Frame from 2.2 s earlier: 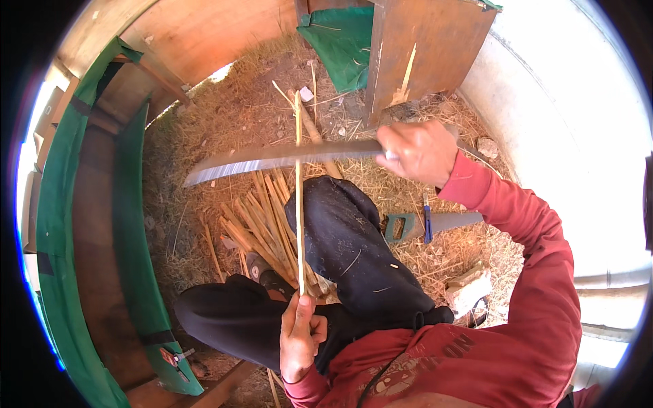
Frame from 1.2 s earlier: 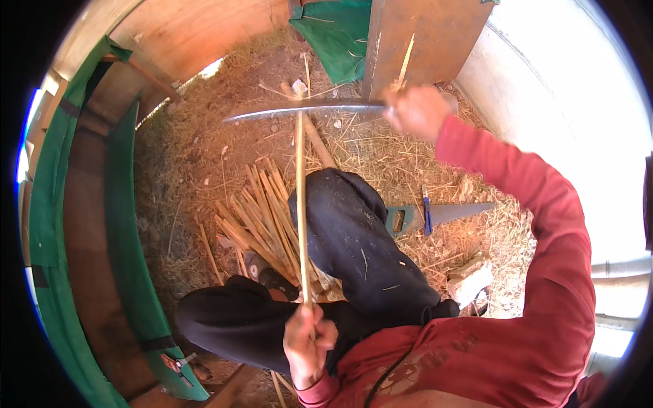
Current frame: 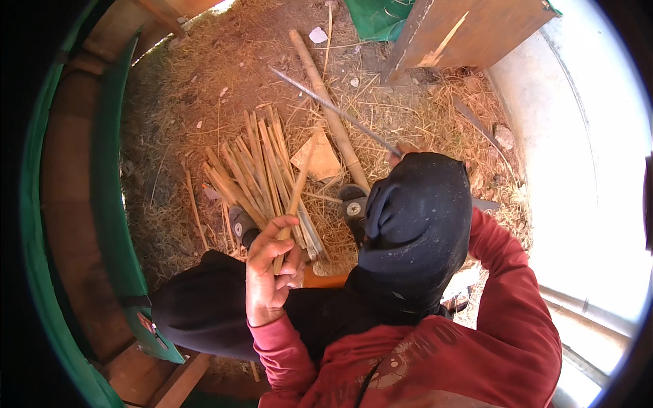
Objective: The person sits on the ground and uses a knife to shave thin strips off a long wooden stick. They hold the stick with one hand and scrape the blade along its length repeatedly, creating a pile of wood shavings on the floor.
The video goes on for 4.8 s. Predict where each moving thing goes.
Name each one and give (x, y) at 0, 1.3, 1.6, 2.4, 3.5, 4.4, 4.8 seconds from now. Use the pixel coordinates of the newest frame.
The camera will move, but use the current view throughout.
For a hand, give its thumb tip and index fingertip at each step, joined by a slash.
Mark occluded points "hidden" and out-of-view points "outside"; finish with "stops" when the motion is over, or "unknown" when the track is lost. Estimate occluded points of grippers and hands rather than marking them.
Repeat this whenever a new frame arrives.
long pale bamboo strip: (296, 196) (281, 155) (281, 154) (273, 154) (284, 152) (278, 157) (274, 158)
left hand: (284, 238)/(297, 219) (224, 164)/(255, 174) (224, 156)/(254, 170) (213, 142)/(242, 158) (238, 153)/(256, 168) (226, 154)/(247, 167) (223, 157)/(244, 171)

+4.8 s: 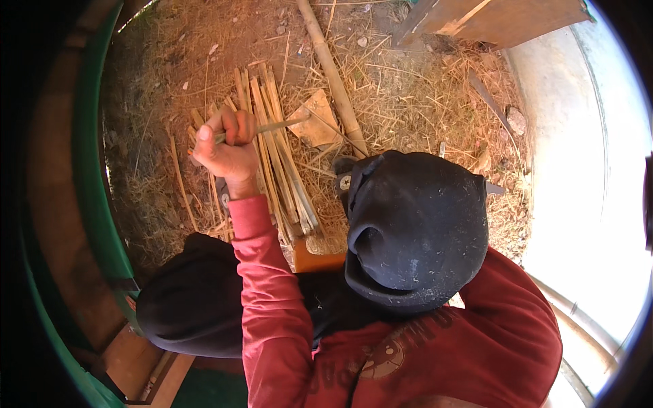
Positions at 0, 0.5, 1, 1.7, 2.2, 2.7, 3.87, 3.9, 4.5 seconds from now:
long pale bamboo strip: (265, 128) (272, 127) (266, 132) (268, 143) (254, 106) (325, 151) (375, 198) (375, 198) (386, 203)
machete with wooden handle: hidden hidden hidden (511, 159) (493, 203) stops
blue utility knife: (442, 151) (442, 151) (442, 151) (442, 151) (465, 163) (564, 166) (528, 233) (522, 237) (568, 166)
left hand: (199, 130)/(228, 143) (209, 130)/(234, 143) (199, 138)/(228, 150) (204, 150)/(238, 142) (222, 196)/(219, 164) (347, 310)/(353, 328) (359, 308)/(360, 322) (359, 309)/(360, 323) (361, 309)/(364, 328)

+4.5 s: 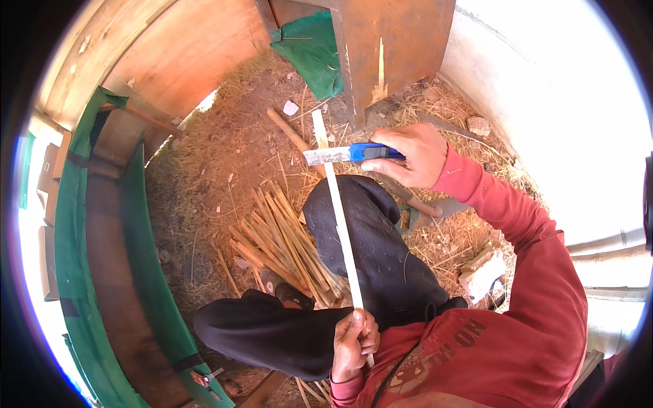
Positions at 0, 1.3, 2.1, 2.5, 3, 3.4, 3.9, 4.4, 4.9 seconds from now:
long pale bamboo strip: (344, 235) (338, 245) (353, 232) (340, 233) (327, 236) (326, 236) (327, 231) (327, 228) (315, 227)
blue utility knife: (355, 152) (336, 79) (356, 132) (380, 55) (331, 177) (327, 170) (344, 103) (329, 200) (340, 155)
left hand: (353, 311)/(367, 330) (354, 317)/(362, 338) (362, 308)/(375, 317) (350, 316)/(368, 315) (342, 311)/(362, 313) (342, 311)/(361, 316) (343, 308)/(363, 297) (334, 286)/(355, 279) (317, 289)/(341, 286)
right hand: (370, 170)/(375, 151) (358, 89)/(369, 77) (357, 134)/(371, 118) (384, 66)/(399, 61) (341, 183)/(358, 163) (335, 171)/(352, 149) (350, 121)/(367, 116) (344, 209)/(356, 185) (353, 140)/(368, 123)

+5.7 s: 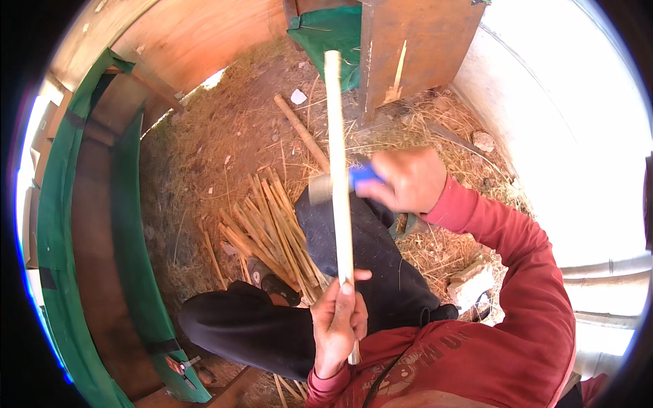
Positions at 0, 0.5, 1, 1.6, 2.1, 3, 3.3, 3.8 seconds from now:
long pale bamboo strip: (342, 206) (349, 220) (349, 218) (347, 209) (329, 222) (340, 205) (331, 215) (336, 219)
blue utility knife: (356, 177) (490, 46) (361, 189) (368, 97) (415, 76) (368, 125) (356, 132) (354, 132)
left hand: (346, 284)/(366, 275) (347, 314)/(367, 307) (349, 288)/(367, 281) (346, 296)/(366, 292) (331, 305)/(351, 296) (337, 297)/(352, 286) stops
right hand: (360, 193)/(378, 168) (479, 47)/(481, 60) (368, 202)/(387, 183) (368, 109)/(392, 99) (414, 84)/(416, 95) (363, 132)/(387, 119) (355, 147)/(375, 139) (361, 140)/(378, 121)

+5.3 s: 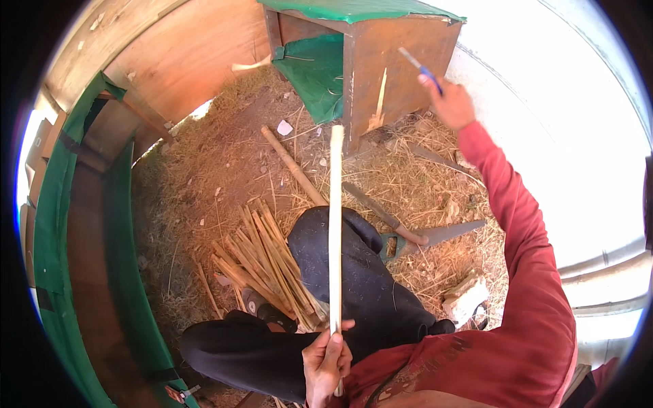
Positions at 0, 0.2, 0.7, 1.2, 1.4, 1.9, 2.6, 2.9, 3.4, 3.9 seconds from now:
long pale bamboo strip: (335, 255) (338, 254) (334, 242) (331, 244) (326, 240) (297, 280) (336, 243) (330, 241) (307, 255) (345, 237)
blue utility knife: (423, 70) (371, 165) (367, 164) (341, 218) (337, 205) (478, 63) (349, 211) (341, 201) (396, 104) (353, 188)
left hand: (337, 331)/(351, 323) (341, 330)/(350, 318) (343, 326)/(343, 308) (350, 318)/(338, 299) (349, 315)/(335, 296) (328, 333)/(322, 321) (355, 312)/(361, 307) (344, 312)/(360, 314) (323, 320)/(341, 327) (349, 323)/(363, 337)
right hand: (429, 77)/(439, 88) (378, 173)/(385, 160) (367, 181)/(385, 168) (347, 234)/(362, 212) (341, 221)/(357, 196) (451, 79)/(455, 90) (351, 226)/(363, 207) (344, 213)/(361, 194) (389, 124)/(398, 125) (352, 205)/(371, 179)

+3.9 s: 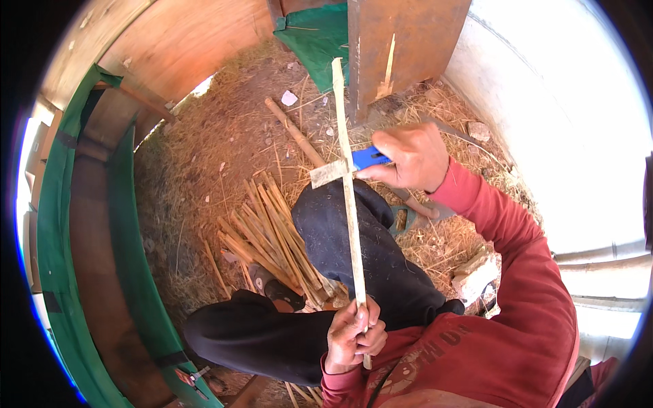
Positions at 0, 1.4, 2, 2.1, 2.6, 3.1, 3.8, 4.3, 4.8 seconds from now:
long pale bamboo strip: (351, 212) (381, 230) (335, 227) (332, 227) (340, 219) (224, 236) (346, 219) (293, 242) hidden
blue utility knife: (359, 159) hidden (343, 133) (339, 121) (361, 102) (418, 81) (349, 99) (414, 100) (358, 134)
left hand: (356, 307)/(371, 322) (363, 330)/(373, 342) (337, 309)/(348, 330) (338, 310)/(349, 332) (353, 306)/(359, 321) (269, 347)/(284, 356) (360, 320)/(368, 335) (316, 326)/(332, 344) unknown
right hand: (359, 177)/(379, 148) (435, 47)/(443, 62) (346, 146)/(365, 135) (342, 135)/(362, 120) (351, 116)/(365, 94) (420, 95)/(420, 91) (344, 109)/(366, 102) (415, 106)/(418, 111) (359, 149)/(369, 142)

